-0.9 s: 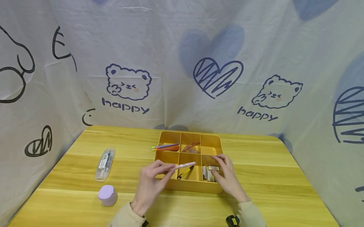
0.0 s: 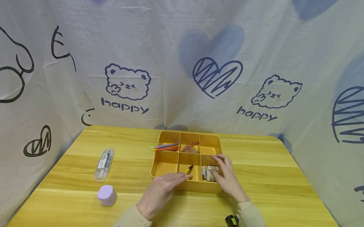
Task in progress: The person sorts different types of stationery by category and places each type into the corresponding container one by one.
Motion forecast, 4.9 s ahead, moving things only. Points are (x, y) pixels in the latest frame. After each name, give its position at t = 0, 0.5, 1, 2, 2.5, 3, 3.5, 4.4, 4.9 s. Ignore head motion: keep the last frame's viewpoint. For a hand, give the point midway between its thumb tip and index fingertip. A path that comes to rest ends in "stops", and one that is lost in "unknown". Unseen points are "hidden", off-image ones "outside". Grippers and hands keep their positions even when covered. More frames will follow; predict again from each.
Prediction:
purple round pencil sharpener: (106, 195) (106, 195) (106, 195) (112, 196) (113, 195) (131, 181) (153, 164) hidden hidden
left hand: (178, 176) (180, 176) (162, 174) (120, 189) (119, 190) (135, 173) (155, 159) (167, 162) (170, 162)

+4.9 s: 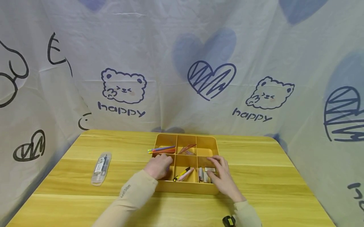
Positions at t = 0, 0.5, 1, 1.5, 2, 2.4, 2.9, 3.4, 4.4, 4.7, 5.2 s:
clear plastic compass case: (101, 169) (101, 169) (101, 169) (101, 169) (101, 169) (102, 169) (102, 169) (107, 161) (142, 133) (155, 130) (175, 131)
left hand: (166, 164) (167, 165) (167, 165) (147, 143) (111, 152) (107, 161) (107, 163) (110, 160) (140, 134) (153, 131) (171, 132)

